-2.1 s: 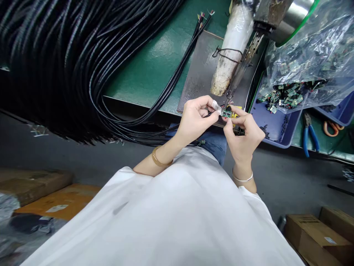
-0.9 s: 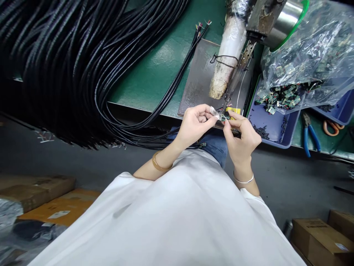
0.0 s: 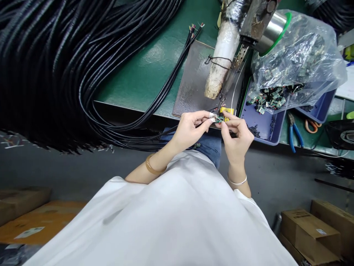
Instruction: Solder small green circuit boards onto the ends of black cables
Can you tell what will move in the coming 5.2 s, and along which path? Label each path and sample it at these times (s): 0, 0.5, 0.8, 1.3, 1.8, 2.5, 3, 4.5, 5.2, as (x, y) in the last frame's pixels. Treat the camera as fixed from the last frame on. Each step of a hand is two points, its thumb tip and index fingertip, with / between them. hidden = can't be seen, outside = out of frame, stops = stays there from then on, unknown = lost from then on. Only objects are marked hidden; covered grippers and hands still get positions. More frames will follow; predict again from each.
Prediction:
black cable: (159, 139) (159, 138) (159, 137) (157, 144) (153, 152) (160, 147) (158, 146) (160, 137) (160, 138)
small green circuit board: (220, 119) (221, 113) (219, 116) (223, 131) (224, 163) (223, 126) (222, 130) (221, 111) (220, 112)
thin silver solder wire: (235, 89) (239, 86) (240, 90) (243, 94) (243, 94) (243, 94) (243, 94) (241, 86) (242, 85)
left hand: (216, 121)/(217, 119) (214, 117)/(218, 113) (214, 117)/(217, 115) (217, 136)/(220, 133) (218, 165)/(213, 165) (215, 132)/(213, 134) (215, 134)/(214, 133) (216, 115)/(213, 116) (216, 117)/(215, 115)
right hand: (225, 125)/(226, 126) (223, 118)/(221, 121) (222, 122)/(221, 125) (265, 133)/(264, 132) (246, 109)/(247, 109) (224, 128)/(220, 131) (240, 129)/(239, 126) (224, 118)/(223, 120) (224, 120)/(224, 123)

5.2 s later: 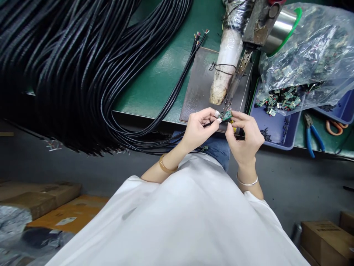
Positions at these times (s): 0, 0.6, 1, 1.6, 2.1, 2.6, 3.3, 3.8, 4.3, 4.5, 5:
black cable: (168, 143) (168, 144) (165, 150) stops
small green circuit board: (226, 116) (225, 118) (227, 151) (206, 149) stops
black cable: hidden (181, 132) (181, 132) (176, 88) (129, 61) (215, 163) (166, 150) stops
small green circuit board: hidden hidden hidden hidden (279, 117) (287, 111) (235, 128) (223, 131) (225, 128) (234, 123) (232, 124)
black cable: hidden hidden (214, 125) (176, 95) (180, 89) (190, 103) stops
thin silver solder wire: (246, 90) (247, 92) (249, 96) (286, 142) hidden hidden (239, 98) (238, 100) (236, 97) (238, 98) (241, 97)
left hand: (222, 122)/(220, 120) (220, 123)/(218, 122) (220, 144)/(220, 140) (173, 105)/(174, 92) (152, 90)/(155, 92) (226, 181)/(234, 170) (222, 130)/(218, 130) (224, 132)/(219, 130) (224, 132)/(218, 131) (224, 133)/(220, 131) (221, 131)/(219, 129)
right hand: (230, 125)/(230, 128) (229, 127)/(229, 129) (270, 124)/(271, 127) (336, 183)/(340, 178) (277, 119)/(278, 119) (287, 109)/(289, 112) (236, 132)/(235, 134) (230, 138)/(230, 138) (227, 137)/(227, 137) (237, 134)/(237, 134) (240, 129)/(241, 131)

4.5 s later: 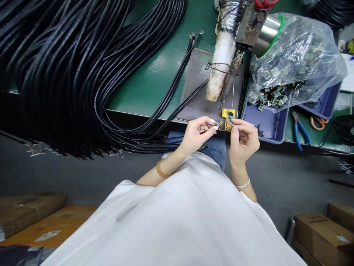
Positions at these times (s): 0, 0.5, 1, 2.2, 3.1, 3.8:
black cable: (168, 143) (167, 143) (167, 144) (166, 142) (169, 137) (169, 135)
small green circuit board: (230, 119) (228, 120) (220, 127) (221, 120) (222, 112) (223, 110)
left hand: (220, 128)/(216, 127) (218, 126)/(215, 126) (218, 130)/(216, 125) (218, 123)/(214, 124) (217, 114)/(214, 119) (218, 113)/(215, 118)
right hand: (233, 129)/(233, 129) (236, 124)/(236, 126) (225, 126)/(227, 128) (224, 128)/(224, 128) (224, 123)/(224, 126) (224, 121)/(223, 125)

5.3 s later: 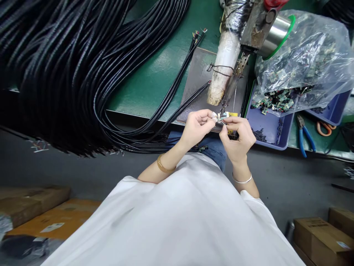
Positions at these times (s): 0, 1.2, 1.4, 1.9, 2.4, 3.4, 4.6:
black cable: (168, 141) (165, 144) (161, 147) (160, 148) (163, 147) (167, 141) (167, 142)
small green circuit board: (224, 115) (223, 126) (222, 129) (220, 131) (221, 129) (225, 116) (224, 122)
thin silver solder wire: (235, 96) (243, 95) (244, 95) (241, 96) (241, 97) (236, 94) (237, 94)
left hand: (217, 120)/(215, 123) (219, 130)/(218, 127) (215, 128)/(211, 127) (216, 133)/(213, 132) (216, 130)/(212, 129) (218, 118)/(217, 122) (218, 126)/(215, 125)
right hand: (225, 126)/(225, 131) (229, 124)/(231, 127) (226, 129)/(229, 131) (226, 135)/(223, 126) (239, 137)/(240, 126) (226, 123)/(225, 127) (227, 126)/(227, 129)

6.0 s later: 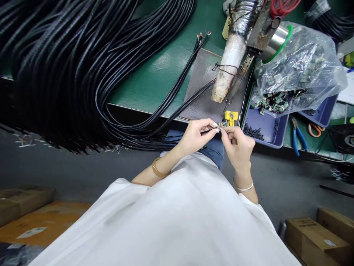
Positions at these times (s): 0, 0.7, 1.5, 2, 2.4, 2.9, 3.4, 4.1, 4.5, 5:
black cable: (166, 142) (166, 141) (168, 138) (170, 136) (170, 135) stops
small green circuit board: (223, 125) (223, 129) (224, 119) (225, 117) stops
left hand: (220, 131)/(217, 132) (222, 133)/(215, 134) (220, 122)/(218, 123) (221, 121)/(219, 121) (223, 121)/(219, 123) (222, 121)/(219, 124) (219, 120)/(217, 123) stops
right hand: (223, 132)/(222, 132) (228, 126)/(226, 124) (227, 127)/(227, 129) (227, 125)/(228, 127) (228, 125)/(228, 127) (228, 125)/(228, 129) (228, 125)/(228, 128) stops

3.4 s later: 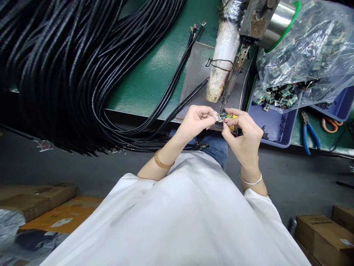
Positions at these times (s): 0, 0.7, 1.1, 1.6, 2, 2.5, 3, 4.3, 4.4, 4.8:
black cable: (165, 138) (164, 136) (164, 136) (162, 137) (162, 138) (163, 137) (163, 136) (160, 142) (158, 143) (159, 146)
small green circuit board: (223, 116) (224, 115) (224, 114) (223, 116) (223, 117) (223, 116) (223, 115) (220, 126) (218, 127) (221, 132)
left hand: (217, 120)/(215, 124) (218, 118)/(213, 122) (218, 119)/(214, 123) (217, 121)/(213, 124) (217, 118)/(212, 124) (218, 116)/(212, 124) (218, 117)/(212, 123) (214, 123)/(211, 122) (214, 125)/(212, 124) (219, 134)/(215, 134)
right hand: (227, 126)/(226, 129) (228, 124)/(226, 128) (228, 123)/(224, 126) (227, 124)/(225, 126) (226, 123)/(224, 126) (226, 122)/(225, 126) (227, 121)/(224, 125) (225, 129)/(225, 130) (225, 128)/(226, 129) (217, 139)/(218, 124)

